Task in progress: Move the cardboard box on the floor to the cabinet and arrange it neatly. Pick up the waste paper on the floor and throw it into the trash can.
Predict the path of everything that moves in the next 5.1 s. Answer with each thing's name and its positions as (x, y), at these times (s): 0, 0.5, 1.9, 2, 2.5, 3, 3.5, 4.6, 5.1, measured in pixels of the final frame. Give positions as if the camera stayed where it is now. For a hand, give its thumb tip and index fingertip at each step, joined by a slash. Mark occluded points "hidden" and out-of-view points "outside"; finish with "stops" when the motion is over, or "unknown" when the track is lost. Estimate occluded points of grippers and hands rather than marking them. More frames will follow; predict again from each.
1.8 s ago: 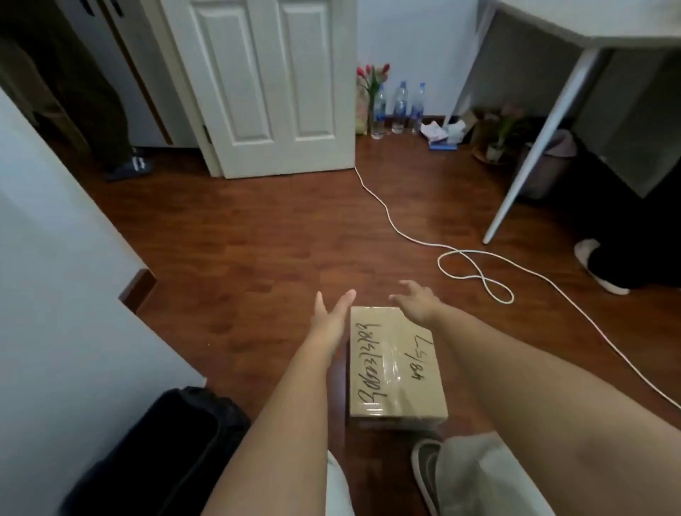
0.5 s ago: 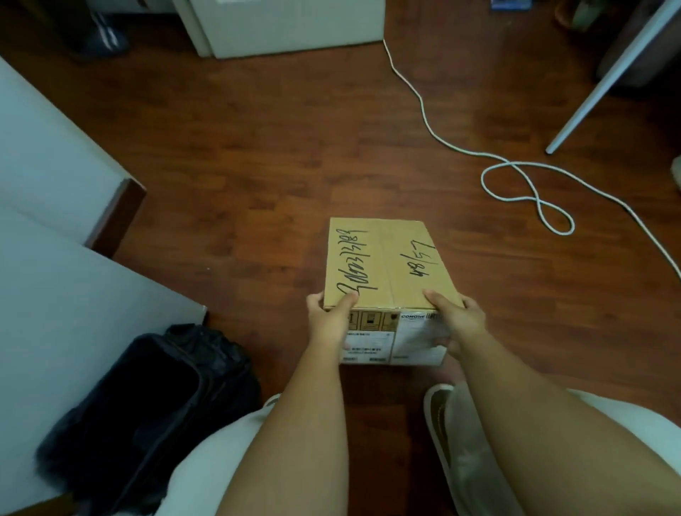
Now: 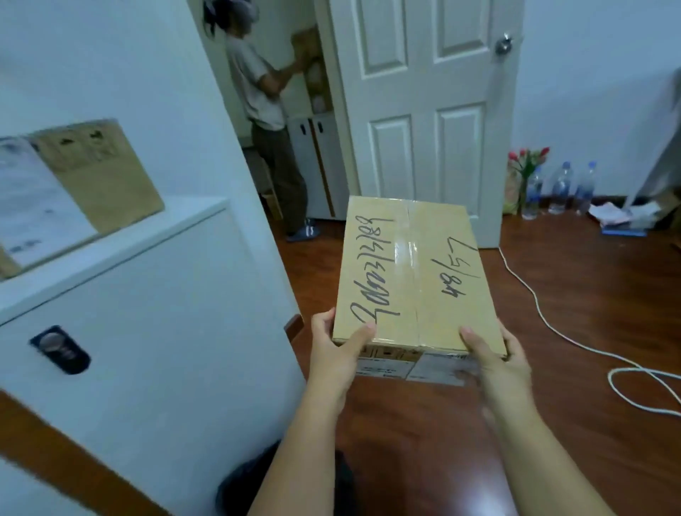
cardboard box with handwritten numbers: (415, 287) outside hidden hidden hidden hidden hidden hidden hidden
left hand: (374, 324)/(344, 310) outside unknown
right hand: (461, 329)/(484, 316) (115, 141)/(256, 68) unknown

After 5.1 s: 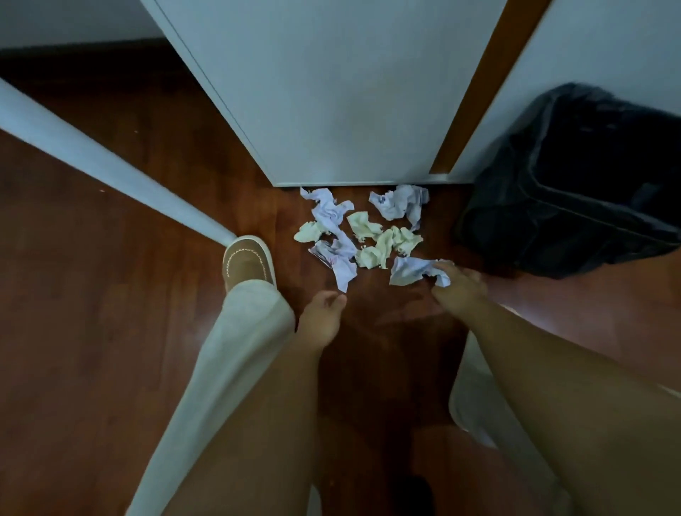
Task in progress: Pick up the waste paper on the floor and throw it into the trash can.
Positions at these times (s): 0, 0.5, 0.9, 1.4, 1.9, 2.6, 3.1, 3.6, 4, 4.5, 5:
crumpled white printed paper: (335, 259) (335, 259) (339, 258) (399, 151) (579, 138) (550, 192) (550, 192) (550, 192) (550, 192) hidden hidden
crumpled white paper: (418, 272) (418, 272) (416, 272) (460, 185) (656, 129) (558, 179) stops
crumpled pale yellow paper: (375, 252) (375, 252) (375, 252) (375, 252) (375, 252) (375, 252) (375, 252) (380, 266) (375, 232) (571, 149) (568, 190)
crumpled pale yellow paper: (404, 240) (404, 240) (404, 240) (404, 240) (404, 240) (404, 240) (404, 240) (403, 256) (397, 250) (653, 147) (599, 203)
left hand: (345, 296)/(340, 296) (354, 275)/(355, 275) (353, 275)/(356, 280) (396, 193)/(398, 180) (596, 149)/(586, 148) (358, 214)/(356, 208) (389, 274)/(389, 252) (380, 286)/(379, 272) (373, 231)/(375, 234) (633, 123)/(624, 99) (399, 194)/(383, 182)
right hand: (430, 286)/(427, 266) (426, 282)/(425, 253) (431, 273)/(424, 264) (476, 162)/(463, 142) outside (406, 220)/(399, 210) (402, 238)/(399, 230) (409, 259)/(407, 261) (422, 254)/(412, 246) outside (519, 168)/(503, 176)

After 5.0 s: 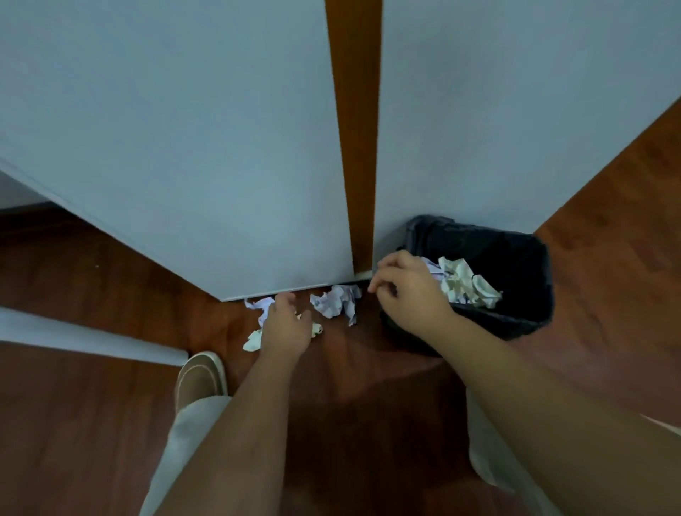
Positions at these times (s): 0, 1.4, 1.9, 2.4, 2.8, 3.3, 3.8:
crumpled pale yellow paper scrap: (316, 330) (307, 341) (387, 234) (427, 277) stops
large crumpled white paper: (336, 302) (343, 335) (510, 224) (494, 278) stops
twisted white paper: (262, 307) (262, 307) (262, 307) (262, 307) (262, 307) (268, 315) (279, 328)
left hand: (309, 311)/(298, 300) (307, 352)/(309, 344) (391, 252)/(386, 245) (308, 309)/(308, 298) (253, 356)/(248, 341) (260, 369)/(272, 352) (243, 345)/(223, 356)
right hand: (385, 288)/(376, 296) (340, 334)/(336, 318) (484, 220)/(502, 204) (392, 291)/(406, 256) (296, 337)/(303, 315) (278, 327)/(285, 310) (289, 331)/(286, 336)

